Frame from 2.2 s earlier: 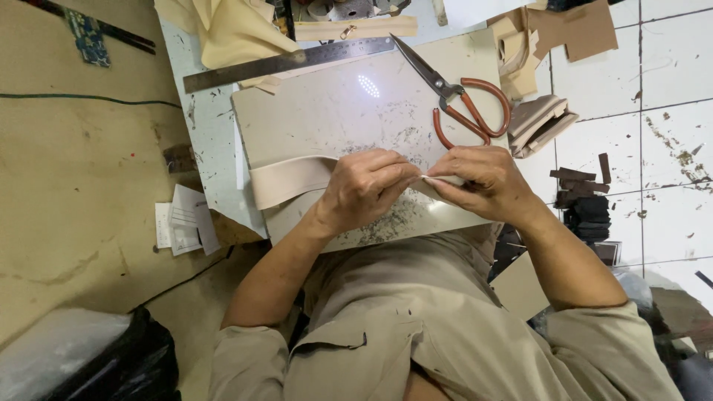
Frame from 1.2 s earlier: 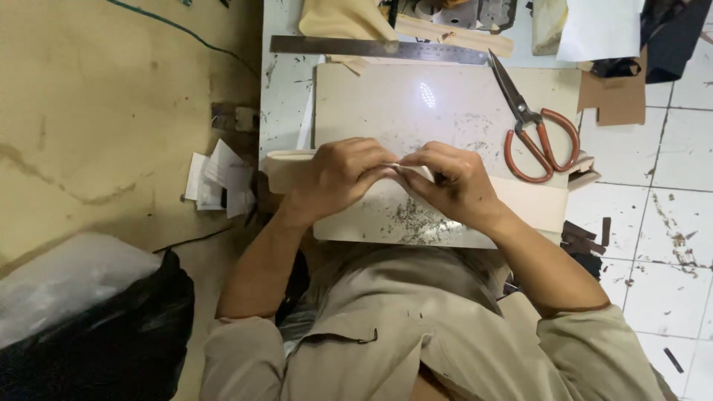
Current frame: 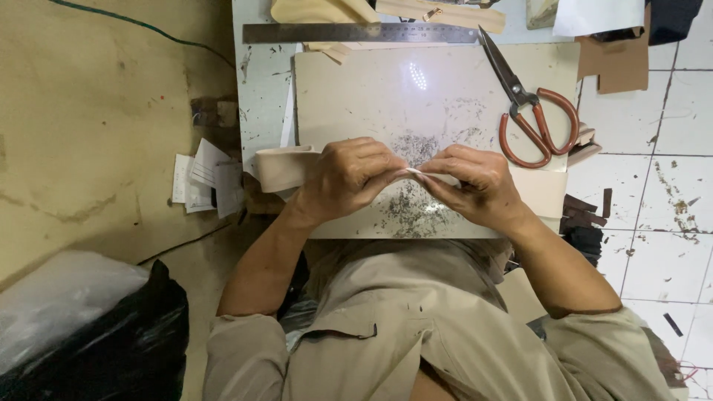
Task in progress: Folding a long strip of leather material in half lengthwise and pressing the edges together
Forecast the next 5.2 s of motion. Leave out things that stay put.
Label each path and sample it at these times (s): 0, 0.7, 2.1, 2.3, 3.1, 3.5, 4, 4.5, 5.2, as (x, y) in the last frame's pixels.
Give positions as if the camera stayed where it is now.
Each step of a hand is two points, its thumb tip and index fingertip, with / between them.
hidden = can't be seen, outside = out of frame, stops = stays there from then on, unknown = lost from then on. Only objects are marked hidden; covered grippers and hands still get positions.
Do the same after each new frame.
long beige leather strip: (412, 176) (420, 177) (419, 177) (420, 177) (430, 184) (431, 181) (434, 182) (437, 182) (446, 187)
left hand: (407, 169)/(410, 170) (410, 172)/(413, 175) (404, 171)/(408, 171) (406, 172)/(408, 170) (424, 177)/(429, 177) (417, 174)/(420, 177) (426, 174)/(431, 173) (429, 175)/(435, 175) (439, 179)/(445, 178)
right hand: (417, 174)/(413, 172) (429, 174)/(424, 171) (436, 176)/(431, 168) (434, 176)/(431, 167) (435, 181)/(431, 180) (444, 178)/(436, 173) (442, 180)/(435, 176) (448, 181)/(443, 176) (448, 183)/(444, 182)

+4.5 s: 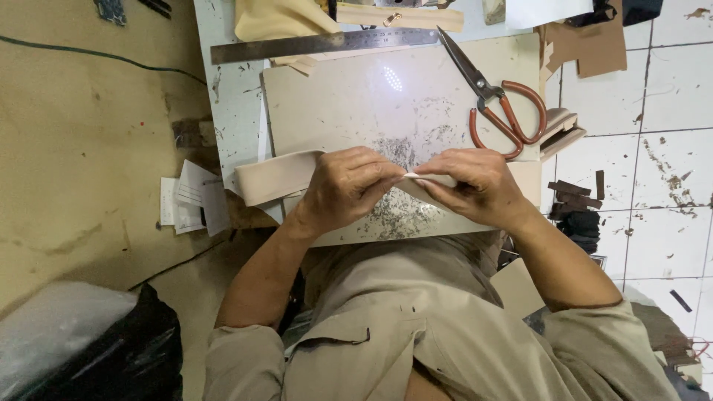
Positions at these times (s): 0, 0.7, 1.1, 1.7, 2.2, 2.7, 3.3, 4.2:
long beige leather strip: (409, 182) (417, 185) (419, 186) (424, 186) (420, 186) (356, 182) (405, 179) (418, 183)
left hand: (400, 176)/(406, 175) (409, 178)/(415, 177) (412, 178)/(417, 179) (414, 178)/(418, 179) (411, 178)/(416, 177) (280, 169)/(274, 169) (396, 180)/(388, 169) (413, 178)/(415, 171)
right hand: (420, 180)/(413, 175) (420, 182)/(415, 181) (428, 181)/(422, 179) (434, 180)/(429, 181) (434, 183)/(428, 180) (423, 175)/(418, 174) (417, 175)/(414, 164) (429, 182)/(423, 172)

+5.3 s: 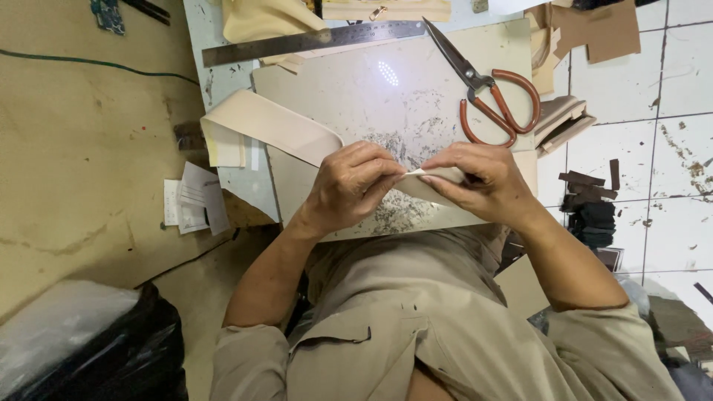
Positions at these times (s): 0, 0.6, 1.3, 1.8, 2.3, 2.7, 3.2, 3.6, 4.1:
long beige leather strip: (412, 182) (419, 183) (424, 182) (428, 183) (415, 174) (369, 161) (343, 168) (355, 171) (364, 173)
left hand: (403, 175)/(403, 175) (414, 175)/(414, 175) (413, 175)/(415, 176) (420, 177)/(424, 176) (388, 167)/(385, 160) (313, 155)/(313, 153) (328, 167)/(326, 161) (345, 164)/(344, 162) (358, 165)/(357, 163)
right hand: (425, 178)/(420, 171) (427, 180)/(423, 176) (432, 177)/(427, 175) (434, 181)/(429, 178) (521, 202)/(523, 182) (427, 165)/(420, 134) (352, 174)/(343, 152) (365, 170)/(360, 160) (373, 169)/(368, 164)

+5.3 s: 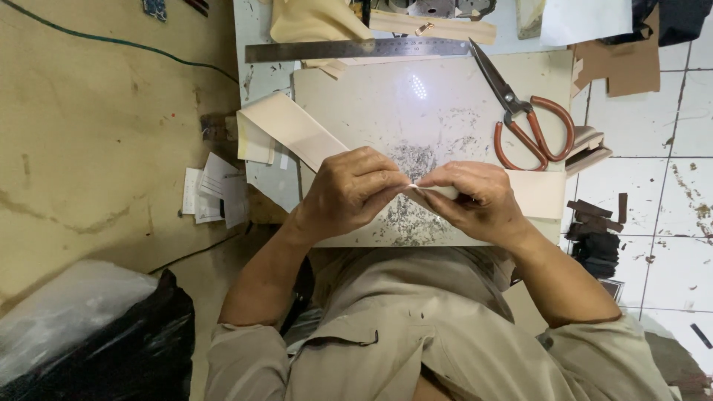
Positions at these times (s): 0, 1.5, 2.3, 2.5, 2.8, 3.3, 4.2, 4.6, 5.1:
long beige leather strip: (413, 192) (415, 190) (415, 194) (414, 193) (415, 193) (418, 199) (424, 199) stops
left hand: (406, 184)/(407, 184) (407, 182)/(406, 184) (405, 186)/(404, 187) (405, 185)/(402, 186) (408, 189)/(406, 187) (413, 191)/(413, 191) (419, 191)/(420, 189) stops
right hand: (418, 191)/(416, 187) (429, 188)/(425, 184) (427, 192)/(424, 187) (427, 192)/(426, 187) (425, 192)/(424, 189) (423, 196)/(424, 196) (433, 195)/(431, 194) (433, 197)/(429, 194) (442, 195)/(438, 191)

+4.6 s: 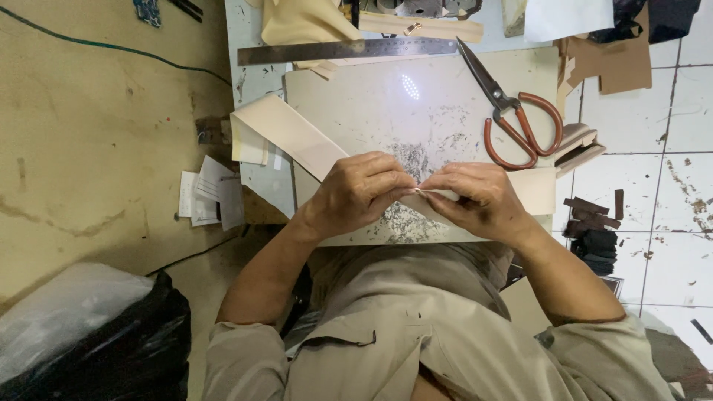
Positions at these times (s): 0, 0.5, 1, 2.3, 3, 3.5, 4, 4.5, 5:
long beige leather strip: (416, 197) (419, 195) (425, 197) (367, 184) (388, 187) (389, 193) stops
left hand: (415, 188)/(415, 186) (412, 185)/(411, 185) (422, 186)/(423, 184) (356, 173)/(356, 175) (384, 184)/(384, 180) stops
right hand: (423, 192)/(419, 190) (432, 190)/(428, 186) (434, 192)/(432, 192) (380, 187)/(376, 168) (397, 189)/(391, 183) (398, 188)/(394, 184) (401, 188)/(396, 184) (398, 192)/(396, 188) (407, 190)/(404, 188)

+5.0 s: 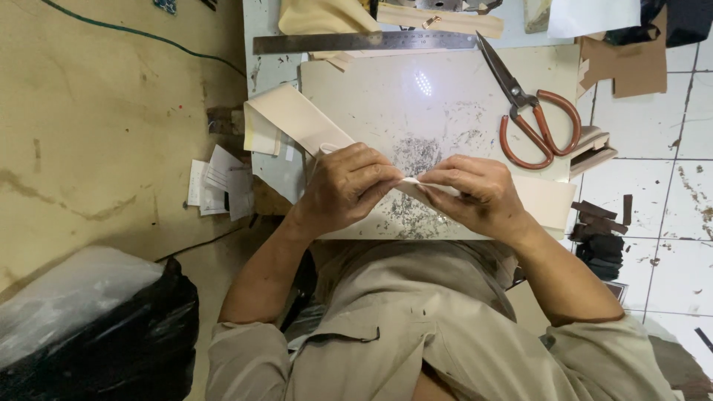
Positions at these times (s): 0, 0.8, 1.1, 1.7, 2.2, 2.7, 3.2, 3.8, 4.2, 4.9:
long beige leather strip: (408, 186) (409, 186) (411, 187) (410, 193) (406, 189) (412, 189) (414, 190) (416, 193) stops
left hand: (399, 179)/(399, 178) (401, 181)/(401, 180) (404, 182)/(403, 181) (406, 183)/(405, 185) (400, 180)/(400, 178) (409, 183)/(407, 180) (407, 183)/(406, 182) (413, 184)/(411, 183) (412, 183)/(410, 184) (420, 183)/(417, 184)

